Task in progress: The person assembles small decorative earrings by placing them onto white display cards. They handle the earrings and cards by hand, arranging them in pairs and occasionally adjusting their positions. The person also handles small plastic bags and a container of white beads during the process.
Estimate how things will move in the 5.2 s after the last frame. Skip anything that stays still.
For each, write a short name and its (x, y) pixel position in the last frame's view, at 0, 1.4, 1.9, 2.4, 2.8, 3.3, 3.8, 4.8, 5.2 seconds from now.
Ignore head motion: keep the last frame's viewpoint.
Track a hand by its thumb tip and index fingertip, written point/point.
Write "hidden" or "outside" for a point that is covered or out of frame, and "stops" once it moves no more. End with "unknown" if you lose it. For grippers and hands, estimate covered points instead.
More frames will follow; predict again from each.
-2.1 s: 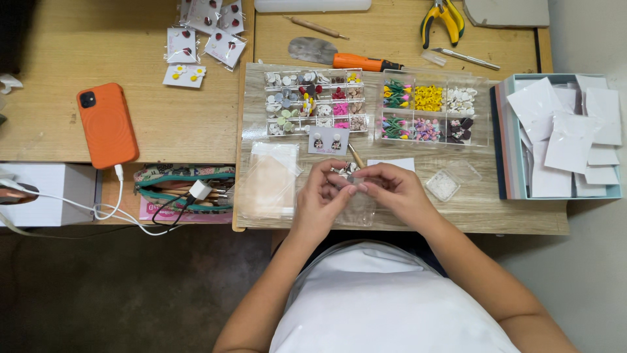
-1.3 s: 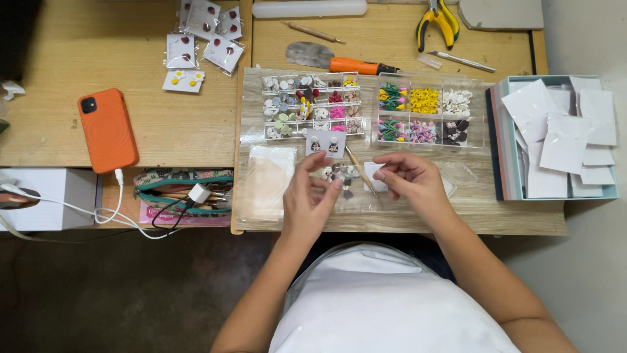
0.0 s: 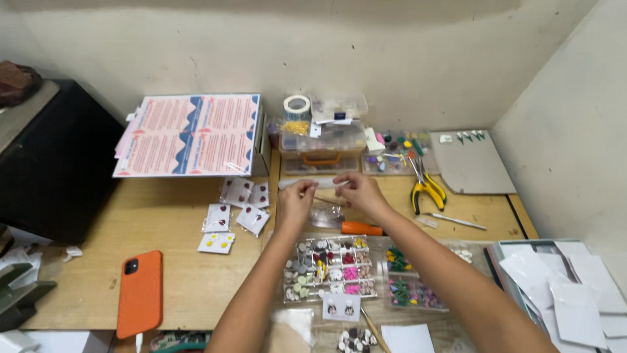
left hand: (313, 189)/(317, 186) outside/(346, 349) outside outside/(366, 348) outside/(365, 347) outside/(369, 350) outside/(374, 350) (353, 337)/(342, 317) (342, 326)/(330, 298)
right hand: (338, 190)/(335, 181) (405, 349)/(400, 339) outside outside outside/(372, 344) outside/(375, 347) outside/(380, 348) outside/(408, 347) outside/(409, 346)

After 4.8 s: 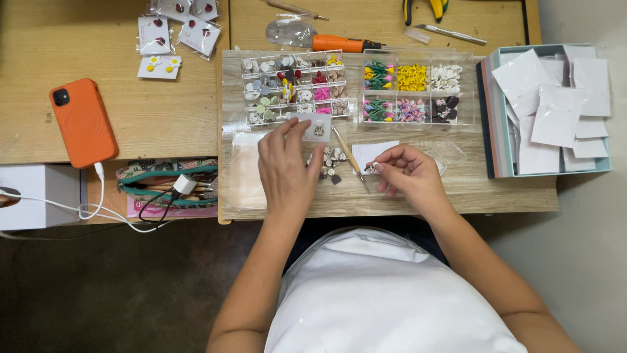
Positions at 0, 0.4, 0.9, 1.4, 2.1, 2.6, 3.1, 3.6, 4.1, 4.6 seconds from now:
brown and white dangle earring: (372, 169) (373, 168) (370, 168) (359, 171) hidden hidden hidden hidden hidden hidden
stack of clear plastic bags: (247, 172) (247, 172) (247, 172) (247, 172) (220, 179) (222, 179) (230, 173) (223, 177) (232, 168) (245, 168)
left hand: (320, 145)/(307, 126) (310, 142)/(296, 112) (303, 132)/(297, 126) (254, 171)/(251, 171) (241, 176)/(238, 160) (228, 181)/(215, 157) (249, 183)/(225, 157) (215, 182)/(216, 179) (263, 181)/(235, 163) (267, 180)/(238, 157)
right hand: (377, 168)/(377, 159) (378, 168)/(379, 159) (373, 168)/(374, 160) (364, 169)/(364, 160) (294, 186)/(278, 176) (285, 184)/(269, 172) (287, 180)/(273, 167) (293, 175)/(283, 161) (293, 184)/(281, 171) (297, 177)/(291, 168)

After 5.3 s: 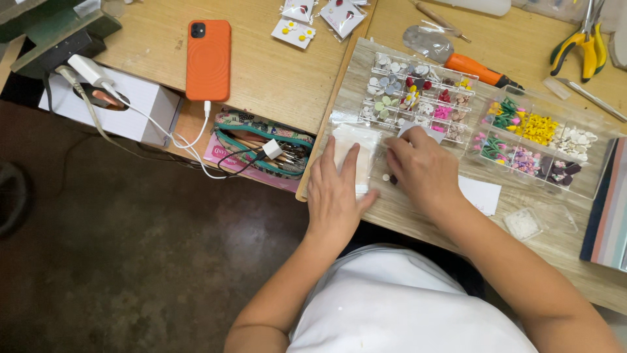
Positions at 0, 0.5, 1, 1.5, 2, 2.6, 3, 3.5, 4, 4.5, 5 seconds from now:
stack of clear plastic bags: (354, 157) (353, 153) (356, 142) (361, 133) stops
white display card with pink lettering: (480, 195) (480, 195) (480, 195) (480, 195) (480, 195) (480, 195) (500, 202) (502, 202) (511, 199) (429, 159) (439, 169)
left hand: (373, 193)/(354, 146) (365, 199)/(362, 162) (367, 183)/(366, 154) (377, 155)/(374, 129) (383, 169)/(389, 154) (426, 186)/(434, 182) (478, 214)/(492, 189) (475, 212)/(494, 182) (501, 205)/(496, 164) (407, 158)/(406, 153) (417, 165)/(416, 159)
right hand: (389, 152)/(389, 145) (389, 128)/(393, 124) (390, 126)/(396, 124) (392, 126)/(396, 127) (416, 154)/(417, 151) (468, 196)/(466, 193) (503, 209)/(501, 205) (505, 214)/(510, 194) (502, 217)/(525, 184) (447, 201)/(461, 206) (455, 198)/(469, 203)

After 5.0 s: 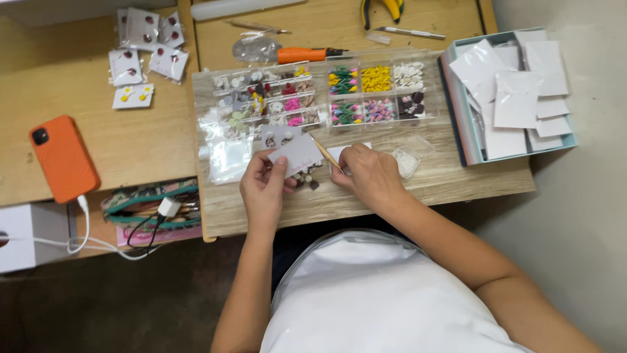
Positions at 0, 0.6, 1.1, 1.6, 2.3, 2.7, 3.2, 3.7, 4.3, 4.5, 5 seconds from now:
brown and white dangle earring: hidden hidden hidden hidden hidden hidden (302, 171) (326, 168) (336, 167) (332, 166) (338, 170)
white display card with pink lettering: (296, 155) (454, 119) (429, 119) (334, 135) (242, 167) (227, 167) (255, 165) (317, 159) (334, 166) (338, 165) (342, 169)
wooden-handled dotting tool: (327, 155) (467, 118) (453, 122) (450, 127) stops
left hand: (281, 160)/(280, 155) (407, 121)/(410, 118) (384, 121)/(385, 117) (309, 139)/(309, 135) (232, 170)/(232, 167) (224, 171)/(222, 169) (255, 169)/(247, 158) (310, 164)/(312, 149) (327, 169)/(330, 154) (323, 168)/(326, 153) (330, 170)/(332, 155)
right hand: (333, 170)/(346, 168) (465, 140)/(480, 147) (454, 135)/(469, 142) (379, 130)/(383, 129) (300, 178)/(300, 176) (270, 183)/(276, 179) (304, 168)/(295, 157) (330, 165)/(329, 157) (340, 161)/(342, 151) (353, 152)/(354, 147) (346, 162)/(344, 157)

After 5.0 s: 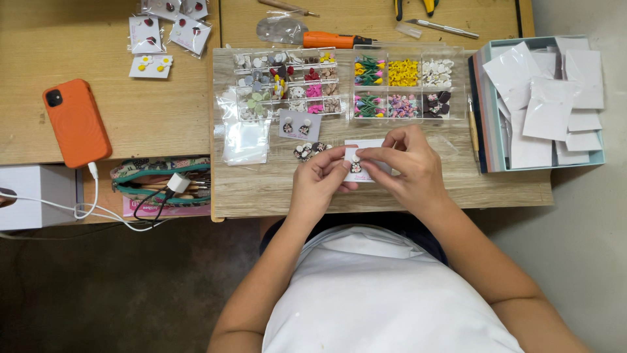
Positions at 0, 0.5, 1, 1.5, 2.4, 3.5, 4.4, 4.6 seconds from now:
brown and white dangle earring: (356, 165) (340, 166) (345, 167) (346, 156) (352, 158) (374, 157) (369, 167) (368, 167)
white display card with pink lettering: (364, 165) (353, 168) (354, 168) (356, 151) (365, 154) (386, 156) (385, 169) (382, 170)
left hand: (346, 164)/(349, 149) (336, 166)/(337, 151) (339, 167)/(340, 150) (333, 160)/(336, 140) (346, 158)/(347, 141) (372, 154)/(369, 146) (364, 165)/(369, 156) (364, 162)/(373, 154)
right hand: (366, 158)/(364, 152) (346, 158)/(344, 152) (351, 158)/(352, 156) (350, 165)/(356, 157) (388, 155)/(389, 150) (415, 162)/(417, 161) stops

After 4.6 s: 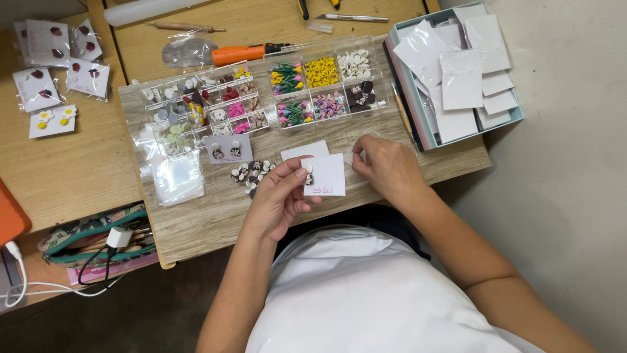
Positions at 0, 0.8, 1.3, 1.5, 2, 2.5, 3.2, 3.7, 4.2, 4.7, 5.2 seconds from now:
brown and white dangle earring: (309, 176) hidden hidden hidden (327, 209) (325, 209) (278, 204) (244, 201) (192, 201) (201, 197) (206, 196)
white display card with pink lettering: (323, 176) (346, 199) (340, 200) (339, 199) (346, 215) (343, 215) (338, 211) (265, 196) (204, 191) (212, 188) (216, 188)
left hand: (303, 173)/(312, 162) (337, 200)/(335, 189) (329, 199)/(327, 190) (326, 200)/(325, 190) (326, 210)/(327, 201) (325, 209)/(326, 202) (321, 202)/(316, 194) (241, 198)/(238, 191) (179, 198)/(179, 194) (186, 201)/(186, 190) (195, 199)/(192, 187)
right hand: (355, 158)/(360, 155) (345, 168)/(348, 164) (336, 170)/(339, 166) (334, 172)/(338, 169) (331, 197)/(335, 193) (331, 200)/(334, 198) (325, 198)/(324, 198) (278, 182)/(272, 180) (247, 190)/(246, 188) (248, 192)/(249, 188) (249, 196)/(249, 187)

